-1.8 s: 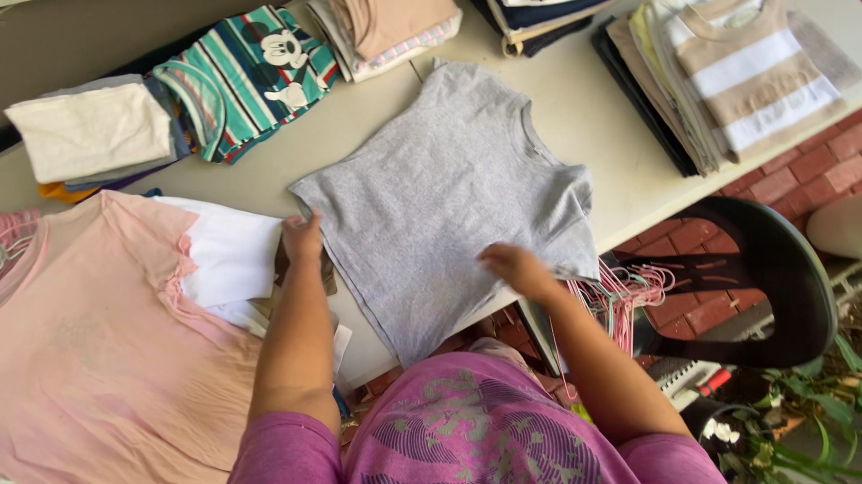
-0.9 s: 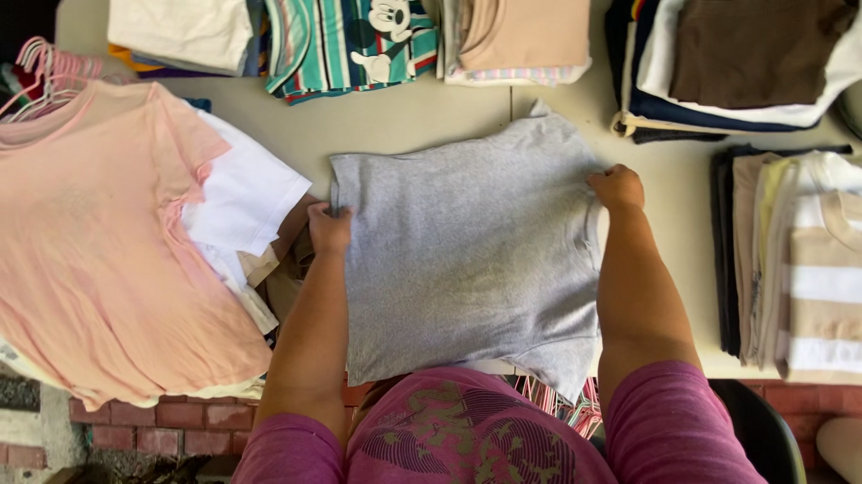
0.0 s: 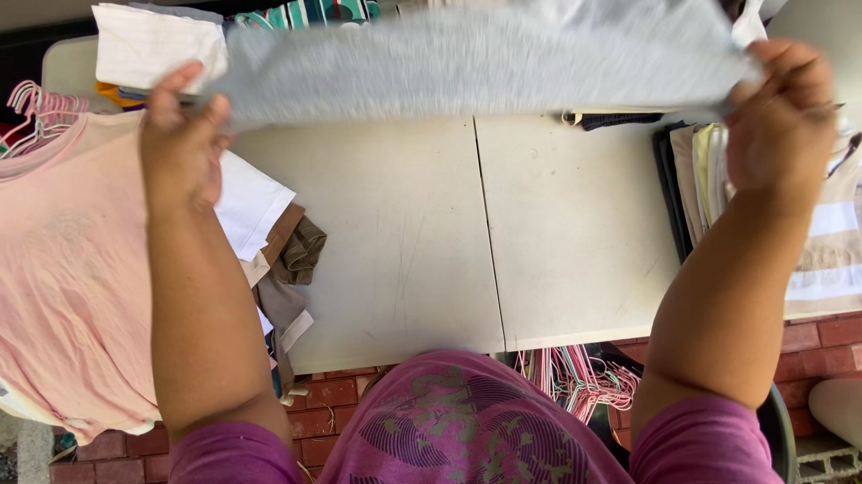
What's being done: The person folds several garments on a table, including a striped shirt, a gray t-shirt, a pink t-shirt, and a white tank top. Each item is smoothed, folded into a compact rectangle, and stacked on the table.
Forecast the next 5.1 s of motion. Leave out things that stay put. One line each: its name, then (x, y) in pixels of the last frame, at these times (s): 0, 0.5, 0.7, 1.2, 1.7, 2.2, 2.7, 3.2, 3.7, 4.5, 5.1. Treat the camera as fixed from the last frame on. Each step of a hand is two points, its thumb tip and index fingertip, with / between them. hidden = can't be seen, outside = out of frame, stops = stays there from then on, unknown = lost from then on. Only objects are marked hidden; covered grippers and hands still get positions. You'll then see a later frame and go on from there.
gray t-shirt: (478, 65) (454, 214) (457, 233) (460, 246) (461, 236) (464, 233) (468, 231) (465, 236) (454, 256) (462, 253) (458, 278)
left hand: (225, 105)/(196, 72) (344, 287)/(328, 263) (343, 306)/(325, 281) (481, 275)/(483, 259) (539, 248)/(545, 238) (514, 217)/(517, 230) (503, 286)/(477, 276) (518, 259)/(504, 234) (354, 237)/(345, 225) (341, 229)/(341, 210) (422, 288)/(421, 271)
right hand: (739, 99)/(761, 66) (585, 275)/(592, 263) (593, 284)/(598, 273) (559, 285)/(558, 281) (544, 289)/(547, 274) (539, 293)/(543, 265) (540, 294)/(547, 265) (542, 289)/(545, 266) (561, 216)/(570, 204) (571, 189)/(571, 179) (554, 301)/(554, 296)

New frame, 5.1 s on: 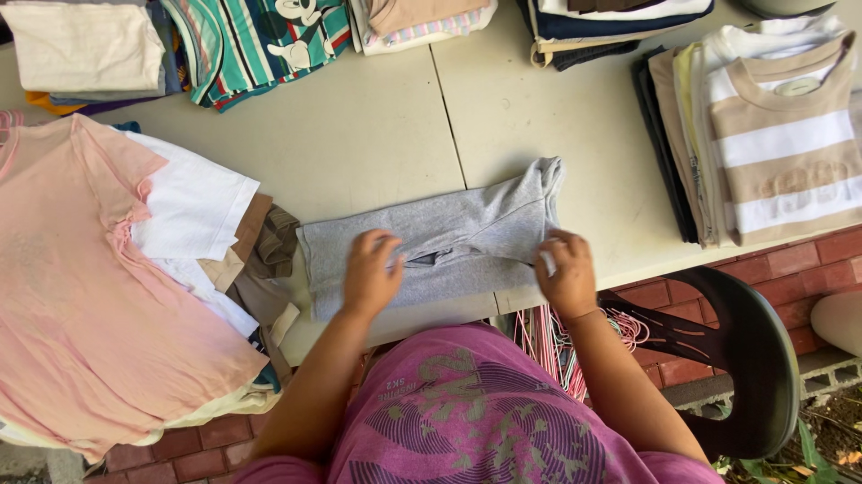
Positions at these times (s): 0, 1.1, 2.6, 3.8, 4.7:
left hand: (402, 260)/(397, 243) (447, 202)/(454, 200) (468, 232)/(465, 206) (510, 252)/(513, 218) (325, 262)/(323, 260)
right hand: (540, 255)/(539, 249) (466, 227)/(481, 215) (520, 216)/(533, 229) (519, 184)/(525, 162) (437, 239)/(433, 209)

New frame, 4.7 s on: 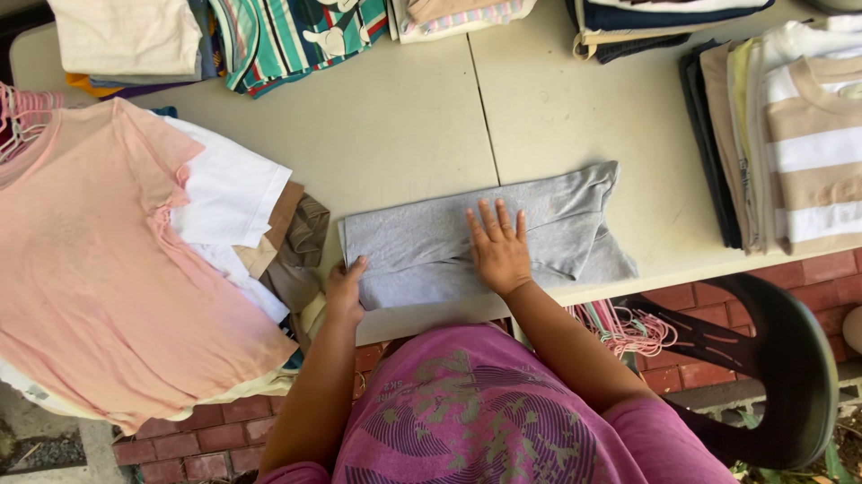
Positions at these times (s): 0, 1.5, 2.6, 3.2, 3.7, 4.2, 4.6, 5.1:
gray t-shirt: (471, 242) (479, 242) (511, 265) (492, 256) (496, 237) (729, 157) outside outside
left hand: (363, 261)/(360, 258) (443, 200)/(427, 192) (439, 264)/(448, 267) (422, 239)/(439, 226) (456, 235)/(450, 221) (697, 107)/(711, 65) outside outside
right hand: (475, 243)/(472, 213) (549, 240)/(566, 225) (446, 286)/(474, 258) (563, 283)/(566, 245) (552, 248)/(579, 230) (786, 210)/(861, 205) outside outside

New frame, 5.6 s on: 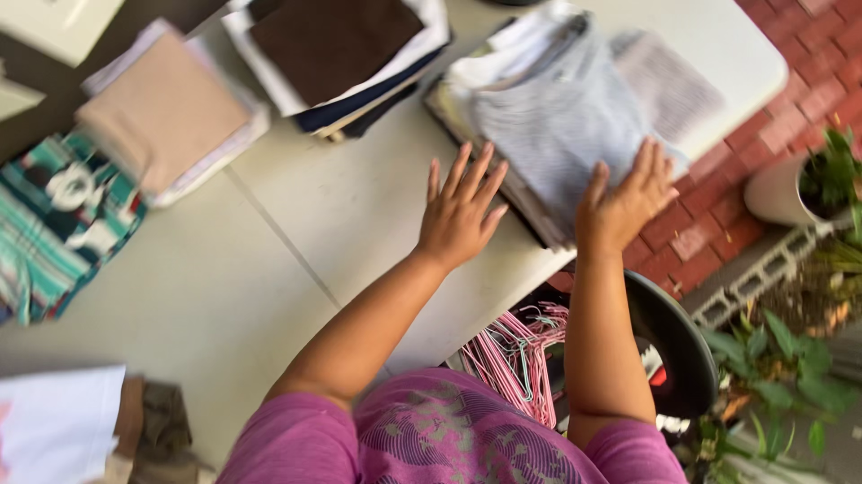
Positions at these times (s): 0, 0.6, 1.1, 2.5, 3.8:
left hand: (501, 210)/(501, 164) (158, 466)/(122, 458) outside outside (208, 283)/(210, 273)
right hand: (598, 162)/(643, 140) (203, 365)/(200, 351) (58, 449)/(72, 437) outside (370, 463)/(366, 450)

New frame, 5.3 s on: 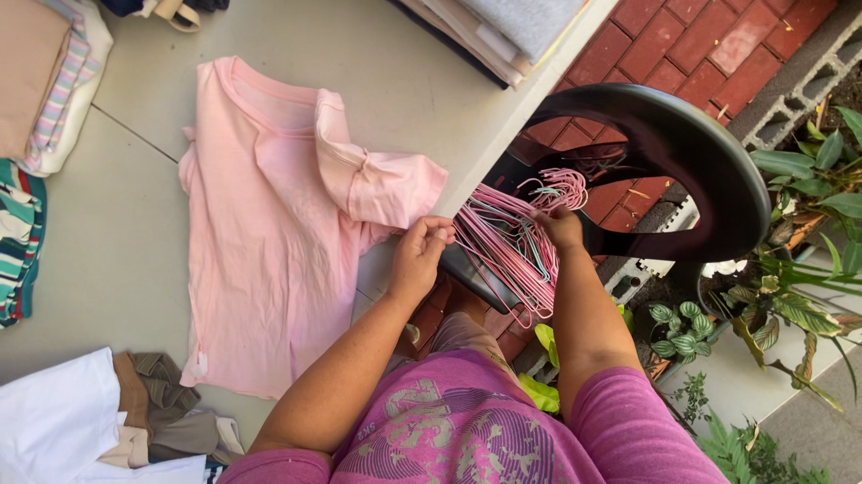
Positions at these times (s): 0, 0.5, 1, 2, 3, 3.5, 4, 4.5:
pink t-shirt with fruit print: (283, 222) (258, 271) (270, 290) (248, 325) outside outside (137, 478) (231, 425)
left hand: (443, 232)/(450, 225) (333, 317)/(336, 310) (263, 414)/(264, 412) (172, 399)/(176, 395) outside outside outside (125, 446)/(142, 413)
right hand: (527, 212)/(535, 211) (526, 217)/(534, 219) (276, 368)/(271, 360) (249, 336)/(246, 342) outside/(249, 473) outside (70, 342)/(82, 343) (111, 347)/(118, 344)

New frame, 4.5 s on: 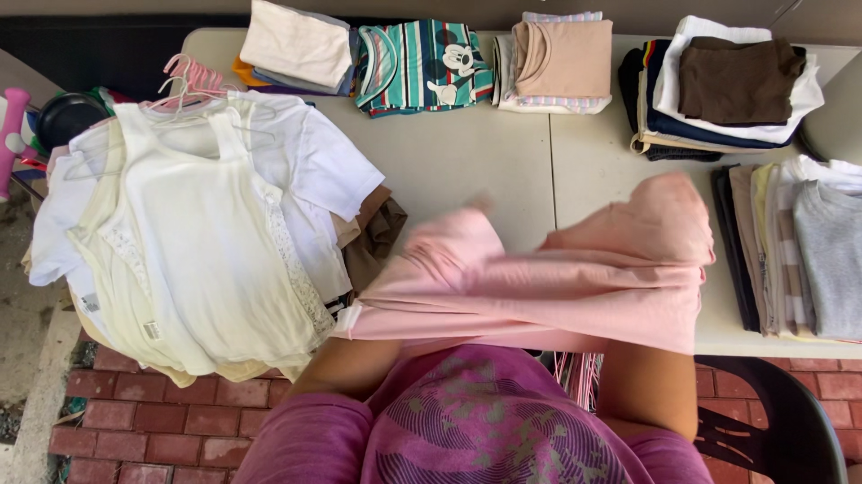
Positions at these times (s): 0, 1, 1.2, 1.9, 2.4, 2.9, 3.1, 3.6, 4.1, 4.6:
pink t-shirt with fruit print: (539, 282) (489, 230) (485, 254) (521, 175) (499, 249) (486, 228) stops
left hand: (461, 219)/(464, 216) (281, 155)/(291, 154) (452, 190)/(446, 160) (378, 91)/(387, 83) (237, 126)/(244, 131) (385, 246)/(383, 227) (391, 271)/(382, 255) (400, 237)/(398, 221) (386, 272)/(385, 266) (396, 255)/(396, 238)
right hand: (628, 193)/(609, 193) (752, 188)/(727, 184) (592, 180)/(590, 177) (687, 188)/(704, 166) (705, 190)/(713, 183) (583, 281)/(577, 271) (562, 337)/(558, 321) (589, 278)/(600, 284) (545, 300)/(555, 303) (521, 304)/(530, 308)

